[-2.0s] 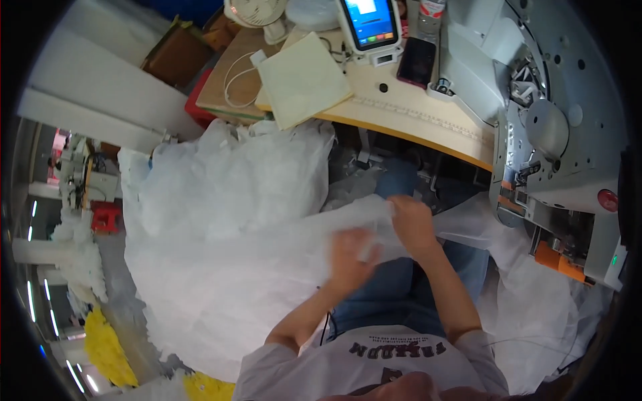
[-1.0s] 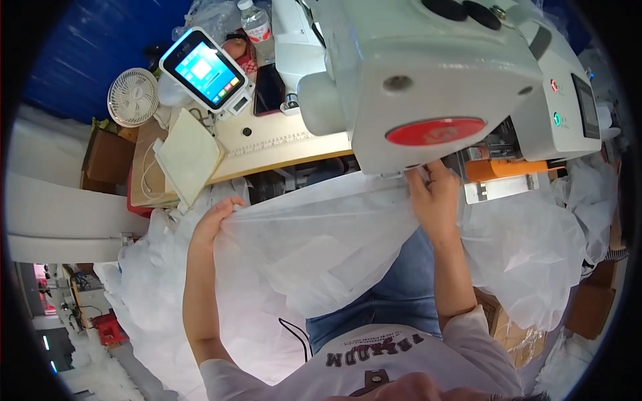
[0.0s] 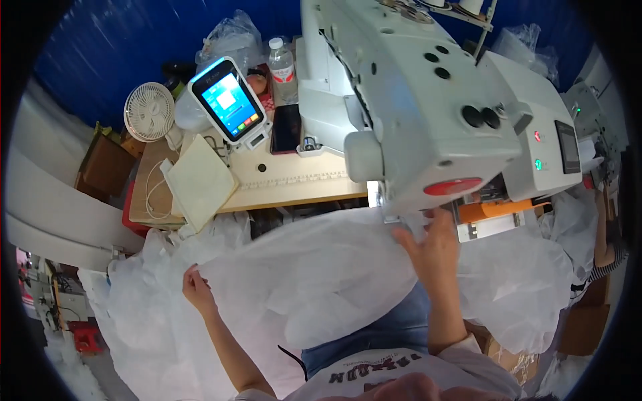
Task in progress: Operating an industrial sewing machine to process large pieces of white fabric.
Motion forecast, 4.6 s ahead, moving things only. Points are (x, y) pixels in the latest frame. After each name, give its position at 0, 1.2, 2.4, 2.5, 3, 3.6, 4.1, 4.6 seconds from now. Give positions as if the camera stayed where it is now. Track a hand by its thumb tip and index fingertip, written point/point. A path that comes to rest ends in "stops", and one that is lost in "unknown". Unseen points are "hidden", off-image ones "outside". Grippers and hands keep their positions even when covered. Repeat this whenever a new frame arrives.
sheer white fabric piece: (321, 276) (356, 268) (347, 287) (349, 281) (376, 271) (349, 275) (333, 278) (355, 281)
left hand: (193, 272)/(196, 269) (232, 258)/(231, 257) (230, 262)/(228, 264) (233, 260)/(229, 264) (260, 250)/(255, 261) (224, 304)/(223, 310) (200, 260)/(204, 259) (232, 264)/(228, 267)
right hand: (403, 231)/(430, 204) (486, 197)/(497, 189) (458, 241)/(460, 245) (467, 228)/(471, 233) (491, 206)/(495, 207) (459, 201)/(463, 191) (399, 223)/(412, 212) (465, 230)/(468, 229)

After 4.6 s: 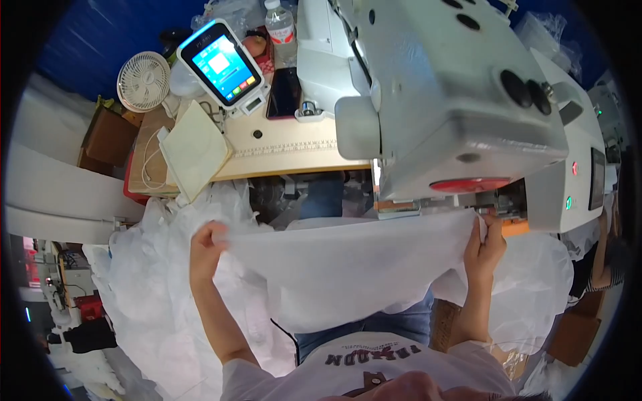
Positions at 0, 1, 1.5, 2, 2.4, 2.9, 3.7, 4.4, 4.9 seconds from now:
sheer white fabric piece: (346, 269) (352, 250) (353, 245) (412, 274) (534, 273) stops
sheer white fabric piece: hidden hidden hidden (209, 310) (244, 312) (331, 304) (352, 272) (332, 266) (280, 270)
left hand: (224, 237)/(220, 240) (181, 259)/(176, 263) (294, 274)/(286, 258) (177, 311)/(184, 303) (196, 306)/(191, 294) (254, 237)/(256, 232) (285, 255)/(292, 246) (263, 245)/(264, 250) (167, 278)/(163, 275)

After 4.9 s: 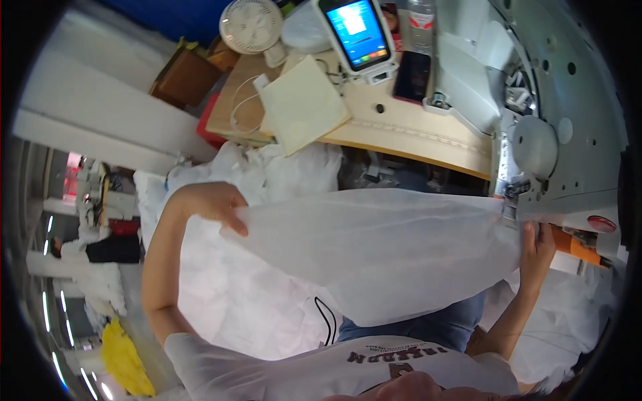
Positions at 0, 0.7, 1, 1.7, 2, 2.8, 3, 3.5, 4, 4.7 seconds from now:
sheer white fabric piece: (386, 251) (453, 263) (469, 270) (468, 259) (460, 255) (434, 261) (441, 274) (466, 265) (468, 258) (410, 243)
left hand: (246, 228)/(241, 223) (302, 181)/(302, 182) (334, 185)/(319, 196) (329, 192)/(323, 197) (307, 207)/(304, 207) (328, 226)/(328, 220) (316, 219)/(310, 215) (347, 192)/(338, 199) (332, 227)/(330, 221) (295, 171)/(288, 161)
right hand: (530, 223)/(535, 225) (558, 252)/(562, 246) (572, 246)/(576, 245) (570, 234)/(575, 229) (567, 249)/(576, 242) (522, 252)/(530, 240) (550, 277)/(549, 272) (574, 242)/(576, 245) (569, 245)/(577, 240) (514, 225)/(529, 216)

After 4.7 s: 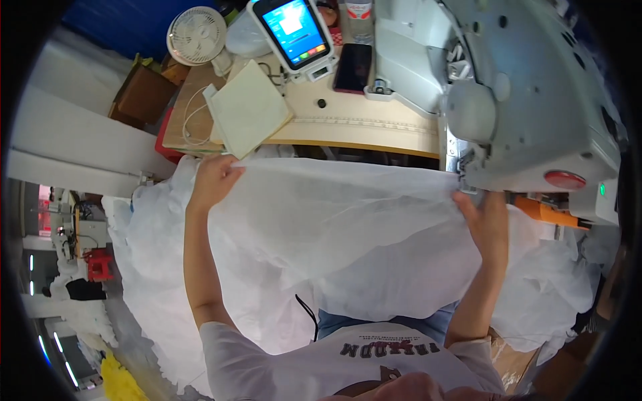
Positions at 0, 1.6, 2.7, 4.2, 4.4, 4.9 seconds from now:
sheer white fabric piece: (356, 231) hidden (546, 298) stops
sheer white fabric piece: hidden hidden (234, 271) (400, 261) (404, 256) (393, 245)
left hand: (243, 177)/(235, 167) (252, 223)/(248, 215) (208, 253)/(204, 243) (422, 219)/(422, 207) (408, 221)/(404, 213) (284, 208)/(282, 211)

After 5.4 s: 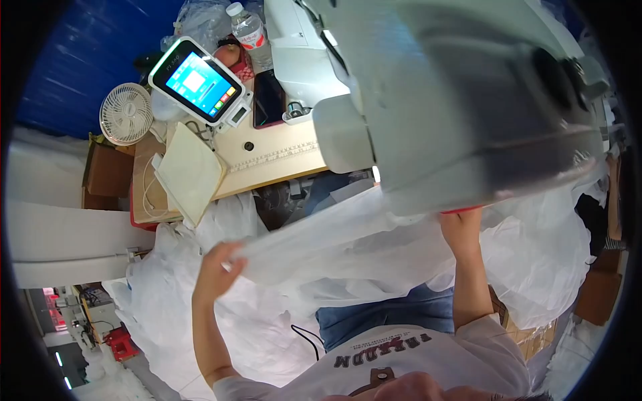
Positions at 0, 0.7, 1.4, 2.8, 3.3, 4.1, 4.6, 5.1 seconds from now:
sheer white fabric piece: (351, 251) (298, 278) (346, 266) (281, 281) (350, 275) (370, 253) (330, 266) (353, 264)
left hand: (247, 263)/(240, 258) (187, 294)/(186, 298) (211, 252)/(209, 260) (165, 245)/(164, 250) (213, 247)/(212, 255) (239, 270)/(239, 275) (241, 286)/(239, 284) (238, 254)/(236, 253)
right hand: (438, 188)/(440, 191) (420, 197)/(439, 180) (485, 184)/(488, 187) (435, 194)/(448, 176) (488, 201)/(493, 200) (506, 163)/(512, 156) (445, 192)/(459, 166) (469, 207)/(476, 192)

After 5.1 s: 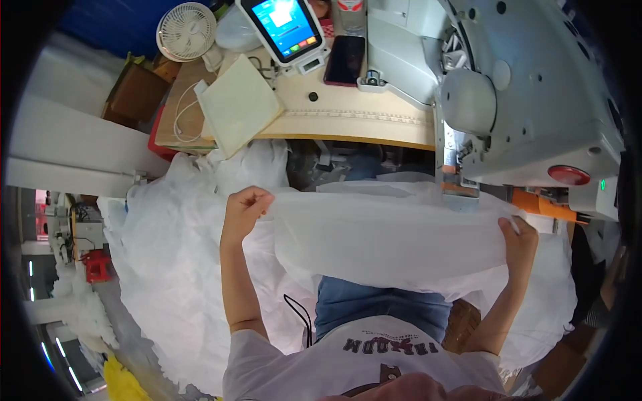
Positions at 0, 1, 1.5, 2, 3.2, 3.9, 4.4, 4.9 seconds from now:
sheer white fabric piece: (386, 241) (386, 228) (407, 217) (394, 246) (545, 281) stops
sheer white fabric piece: hidden hidden hidden (224, 237) (331, 271) (384, 252) (383, 251) (360, 247)
left hand: (268, 199)/(266, 197) (286, 201)/(274, 193) (320, 240)/(314, 220) (184, 210)/(185, 205) (336, 212)/(333, 197) (291, 192)/(294, 190) (287, 282)/(285, 277) (206, 223)/(210, 218)
right hand: (498, 224)/(506, 214) (549, 198)/(553, 191) (508, 224)/(509, 222) (382, 157)/(394, 134) (371, 223)/(379, 215) (487, 194)/(487, 190) (495, 193)/(495, 189) (476, 201)/(491, 184)

